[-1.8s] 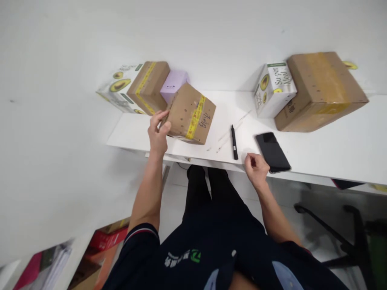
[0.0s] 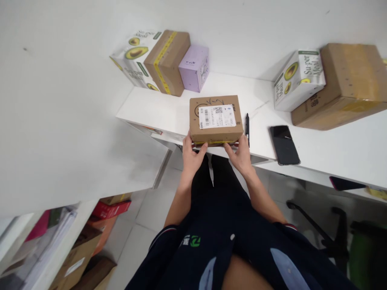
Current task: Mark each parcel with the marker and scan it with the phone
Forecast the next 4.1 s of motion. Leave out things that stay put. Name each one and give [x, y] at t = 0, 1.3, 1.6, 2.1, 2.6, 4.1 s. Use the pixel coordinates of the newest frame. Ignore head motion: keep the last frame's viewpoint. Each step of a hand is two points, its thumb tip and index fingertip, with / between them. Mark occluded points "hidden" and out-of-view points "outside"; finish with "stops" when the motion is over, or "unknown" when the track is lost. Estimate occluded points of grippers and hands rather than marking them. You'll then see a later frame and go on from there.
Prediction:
black marker: [247, 129] [251, 122] [286, 118] [240, 106] [252, 101] [271, 111]
left hand: [206, 143]/[196, 131] [216, 135]/[211, 124] [215, 135]/[213, 125] [210, 136]/[219, 125] [216, 137]/[213, 122] [215, 133]/[212, 122]
right hand: [226, 144]/[232, 131] [250, 130]/[246, 124] [269, 120]/[278, 110] [228, 100]/[227, 96] [233, 93]/[228, 94] [259, 97]/[254, 100]

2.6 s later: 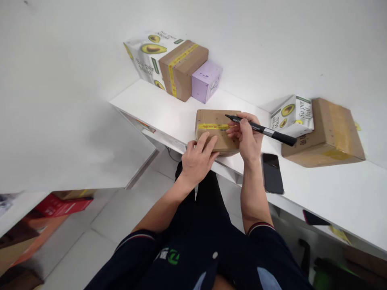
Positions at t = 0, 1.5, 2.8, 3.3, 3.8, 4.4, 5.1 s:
small brown cardboard box with yellow tape: [218, 131] [219, 129] [227, 133] stops
black marker: [261, 130] [277, 144] [242, 151] stops
black smartphone: [272, 173] [272, 173] [269, 167] [220, 164] stops
left hand: [214, 151]/[215, 136] [214, 147]/[213, 136] [219, 179]/[227, 174] [206, 182]/[212, 164] [203, 168]/[212, 159] [204, 162]/[212, 159] [202, 162]/[210, 158]
right hand: [243, 116]/[236, 115] [265, 126]/[259, 127] [261, 170]/[283, 161] [214, 179]/[231, 159] [232, 170]/[232, 164] [229, 168]/[231, 160] [226, 169]/[231, 161]

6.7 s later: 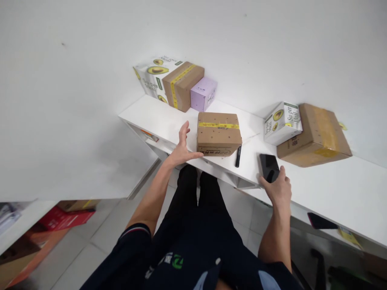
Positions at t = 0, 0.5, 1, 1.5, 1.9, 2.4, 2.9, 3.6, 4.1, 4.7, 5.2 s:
small brown cardboard box with yellow tape: [219, 134] [224, 131] [228, 99] [227, 95] [223, 98] stops
black smartphone: [269, 168] [272, 170] [272, 168] [275, 175] stops
small white Super Meal avocado box: [282, 123] [282, 123] [282, 123] [287, 118] [282, 119] [253, 129] [213, 142] [211, 140] [211, 139] [201, 144] [202, 148]
left hand: [202, 156]/[188, 121] [213, 148]/[212, 119] [232, 114]/[227, 102] [238, 108]/[233, 96] [211, 141]/[205, 134] [205, 159]/[208, 156] [205, 163]/[205, 151] [206, 153]/[204, 141] [205, 155]/[202, 141] [213, 166]/[215, 154] [179, 157]/[181, 155]
right hand: [260, 176]/[283, 167] [267, 174]/[282, 169] [266, 172]/[273, 166] [275, 128]/[292, 122] [276, 123]/[285, 121] unknown

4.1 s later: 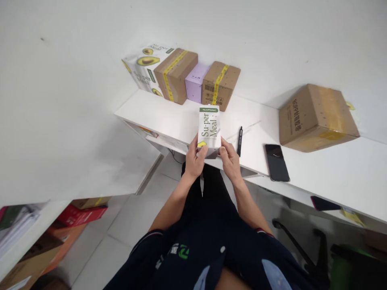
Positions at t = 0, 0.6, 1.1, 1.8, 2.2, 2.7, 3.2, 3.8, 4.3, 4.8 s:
small white Super Meal avocado box: [209, 130] [199, 136] [202, 140] [201, 138] [203, 138] [207, 138] [206, 137] [206, 137] [201, 131] [213, 131]
left hand: [205, 147]/[200, 133] [214, 158]/[215, 145] [179, 151]/[180, 149] [187, 151]/[182, 148] [188, 152]/[182, 148] [199, 157]/[191, 144] [207, 159]/[201, 145] [200, 149]/[197, 141] [204, 149]/[191, 139] [222, 151]/[210, 140]
right hand: [221, 148]/[218, 136] [222, 154]/[218, 148] [220, 156]/[219, 149] [220, 156]/[217, 151] [220, 156]/[218, 151] [218, 155]/[220, 143] [212, 157]/[211, 147] [211, 157]/[213, 146] [209, 156]/[209, 145] [209, 152]/[214, 139]

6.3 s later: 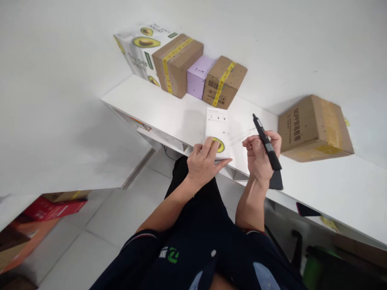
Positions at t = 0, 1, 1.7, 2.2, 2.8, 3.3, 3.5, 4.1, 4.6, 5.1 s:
black marker: [267, 143] [249, 136] [246, 134] [241, 140] [237, 144] stops
black smartphone: [276, 178] [276, 178] [276, 178] [276, 178] [268, 164] [264, 166] [250, 159] [224, 166] [221, 161] [221, 161]
small white Super Meal avocado box: [218, 134] [211, 129] [212, 129] [216, 126] [215, 127] [215, 120] stops
left hand: [232, 161]/[218, 143] [227, 157]/[219, 143] [226, 155]/[218, 143] [233, 153]/[220, 137] [225, 152]/[219, 134] [241, 188]/[244, 174] [240, 192]/[241, 162] [204, 167]/[216, 154] [204, 162]/[214, 150] [203, 159]/[213, 149]
right hand: [256, 139]/[262, 133] [231, 127]/[229, 132] [228, 128]/[225, 133] unknown

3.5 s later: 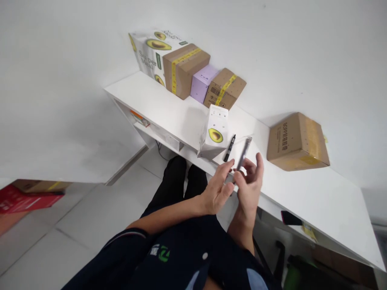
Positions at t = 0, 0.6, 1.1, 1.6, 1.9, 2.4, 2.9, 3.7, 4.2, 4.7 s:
black smartphone: [242, 158] [219, 161] [217, 157] [217, 157] [218, 157] [239, 156] [257, 165] [260, 169] [260, 173] [260, 173]
small white Super Meal avocado box: [215, 130] [215, 130] [215, 130] [215, 130] [215, 130] [215, 130] [215, 130] [165, 103] [127, 64] [126, 64]
left hand: [232, 186]/[234, 160] [201, 161]/[212, 152] [201, 156]/[211, 148] [201, 155]/[210, 148] [203, 154]/[212, 147] [219, 164]/[234, 148] [234, 171]/[236, 155] [171, 120]/[162, 108] [142, 72]/[112, 54] [205, 134]/[203, 127]
right hand: [234, 170]/[257, 154] [234, 164]/[232, 159] [229, 161]/[230, 155] [228, 161]/[231, 155] [229, 162]/[231, 155] [222, 177]/[245, 159] [245, 174]/[269, 168] [251, 174]/[266, 173] [261, 174]/[274, 174] [321, 160]/[308, 153]

